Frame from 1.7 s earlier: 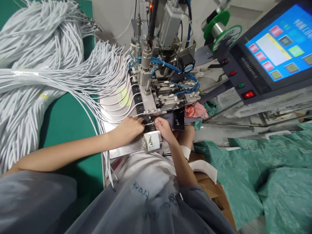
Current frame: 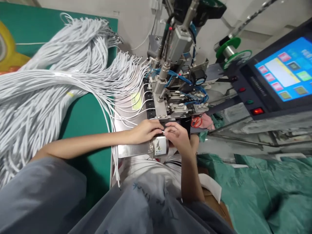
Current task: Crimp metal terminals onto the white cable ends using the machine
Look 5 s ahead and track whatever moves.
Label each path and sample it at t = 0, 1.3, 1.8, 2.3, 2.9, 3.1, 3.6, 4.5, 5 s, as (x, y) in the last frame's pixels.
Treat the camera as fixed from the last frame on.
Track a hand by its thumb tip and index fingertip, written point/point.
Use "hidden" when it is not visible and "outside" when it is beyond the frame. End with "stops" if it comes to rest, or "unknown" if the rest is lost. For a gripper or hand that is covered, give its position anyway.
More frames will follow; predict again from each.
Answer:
white cable: (163, 132) (165, 128) (166, 128) (166, 127) (165, 128) (165, 129) (166, 128) (162, 128) (151, 123)
left hand: (163, 130)/(165, 130) (161, 128)/(158, 131) (162, 130)/(160, 132) (160, 130)/(157, 131) (157, 131)/(155, 133) (156, 132)/(155, 133) (155, 132)/(161, 130) (149, 132)/(147, 134) (144, 122)/(147, 121)
right hand: (165, 133)/(167, 126) (164, 128)/(165, 137) (164, 129)/(162, 132) (165, 129)/(165, 138) (167, 128)/(164, 131) (166, 129)/(164, 130) (165, 128)/(164, 131) (164, 127)/(165, 132) (135, 156)/(134, 162)

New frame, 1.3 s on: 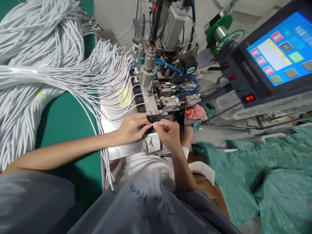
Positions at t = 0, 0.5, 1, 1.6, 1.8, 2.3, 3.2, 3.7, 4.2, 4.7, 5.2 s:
white cable: (152, 125) (153, 125) (153, 124) (155, 125) (156, 125) (157, 124) (153, 125) (140, 120) (137, 121) (118, 127) (118, 127)
white cable: hidden hidden hidden hidden hidden hidden hidden hidden (113, 166) (157, 133) (158, 132)
left hand: (151, 125)/(149, 128) (152, 127)/(150, 128) (150, 126)/(148, 128) (148, 128)/(147, 129) (148, 128)/(147, 129) (146, 128)/(153, 125) (140, 129)/(138, 131) (134, 119)/(137, 118) (138, 122)/(140, 125) (156, 134)/(160, 132) (156, 133)/(159, 137)
right hand: (155, 124)/(157, 133) (155, 125)/(152, 129) (156, 125)/(156, 134) (159, 123)/(156, 127) (158, 124)/(157, 125) (157, 124)/(156, 126) (155, 122)/(158, 127) (126, 157)/(126, 163) (114, 167)/(113, 173) (159, 133)/(161, 127) (160, 131)/(157, 130)

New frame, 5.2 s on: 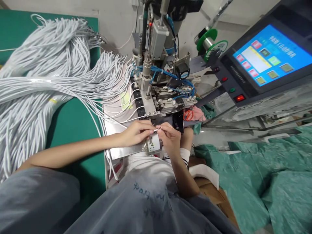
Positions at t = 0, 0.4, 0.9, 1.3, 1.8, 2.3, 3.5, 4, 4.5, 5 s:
white cable: (156, 130) (154, 130) (153, 128) (152, 128) (153, 127) (153, 124) (153, 124) (150, 126) (139, 118) (116, 123)
left hand: (154, 131)/(157, 135) (152, 130)/(154, 132) (154, 131)/(152, 134) (151, 129)/(149, 133) (153, 130)/(154, 132) (146, 128)/(149, 127) (143, 127)/(152, 124) (138, 128)/(139, 131) (134, 119)/(135, 120) (153, 136)/(156, 135)
right hand: (158, 129)/(155, 129) (156, 129)/(154, 130) (156, 128)/(152, 129) (156, 127)/(152, 131) (157, 125)/(154, 130) (156, 124)/(155, 126) (155, 123)/(156, 126) (155, 121)/(157, 127) (119, 163)/(120, 168) (142, 147)/(142, 152)

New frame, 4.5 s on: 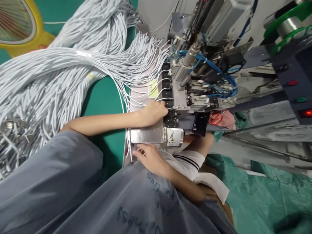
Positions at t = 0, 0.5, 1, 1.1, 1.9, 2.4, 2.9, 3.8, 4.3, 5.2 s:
white cable: (168, 110) (152, 109) (152, 109) (152, 109) (152, 109) hidden hidden hidden hidden hidden
white cable: hidden (169, 141) (195, 119) (196, 118) (195, 119) (190, 120) (186, 121) (185, 120) (184, 121) (168, 112)
left hand: (160, 110)/(160, 112) (182, 133)/(183, 133) (182, 120)/(184, 124) (183, 121)/(184, 124) (182, 123)/(181, 127) (176, 122)/(176, 124) (171, 122)/(172, 122) (169, 122)/(177, 121) (168, 122)/(171, 122) (160, 109)/(161, 112)
right hand: (139, 149)/(139, 155) (164, 141)/(162, 145) (186, 120)/(185, 120) (186, 120)/(183, 120) (184, 121)/(181, 123) (184, 121)/(185, 131) (186, 122)/(181, 121) (182, 120)/(180, 122) (180, 120)/(180, 123) (129, 148)/(129, 155)

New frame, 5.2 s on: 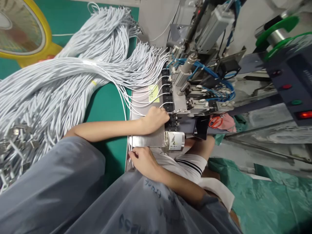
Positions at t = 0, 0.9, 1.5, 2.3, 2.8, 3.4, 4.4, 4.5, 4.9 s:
white cable: (169, 116) (155, 117) (155, 117) (155, 117) hidden hidden hidden hidden hidden
white cable: (132, 151) (188, 131) (189, 126) (188, 123) (187, 123) (187, 123) (187, 123) (187, 123) (184, 123)
left hand: (161, 114)/(162, 117) (184, 131)/(185, 133) (183, 126)/(183, 130) (182, 124)/(181, 127) (179, 123)/(176, 125) (183, 126)/(178, 128) (179, 124)/(177, 126) (181, 125)/(179, 126) (174, 126)/(173, 126)
right hand: (131, 152)/(131, 159) (184, 134)/(184, 133) (186, 127)/(182, 128) (186, 124)/(181, 127) (185, 125)/(182, 132) (185, 124)/(185, 133) (185, 124)/(188, 136) (186, 124)/(188, 136) (187, 124)/(183, 127)

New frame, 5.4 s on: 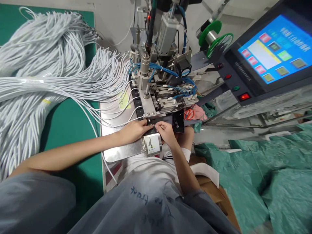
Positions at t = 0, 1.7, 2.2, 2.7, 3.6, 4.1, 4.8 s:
white cable: (153, 125) (139, 120) (117, 124) stops
white cable: (107, 166) (107, 166) (148, 148) (154, 131) (151, 132) (150, 129) (153, 125)
left hand: (146, 129)/(153, 126) (134, 121)/(136, 122) (157, 147)/(160, 141) (154, 132)/(154, 135) (153, 133)/(145, 136) (149, 130)/(147, 133) (146, 130)/(149, 128)
right hand: (156, 125)/(156, 127) (128, 163)/(128, 165) (144, 153)/(139, 155) (155, 131)/(156, 129) (153, 130)/(151, 135) (154, 128)/(154, 135) (158, 125)/(156, 125)

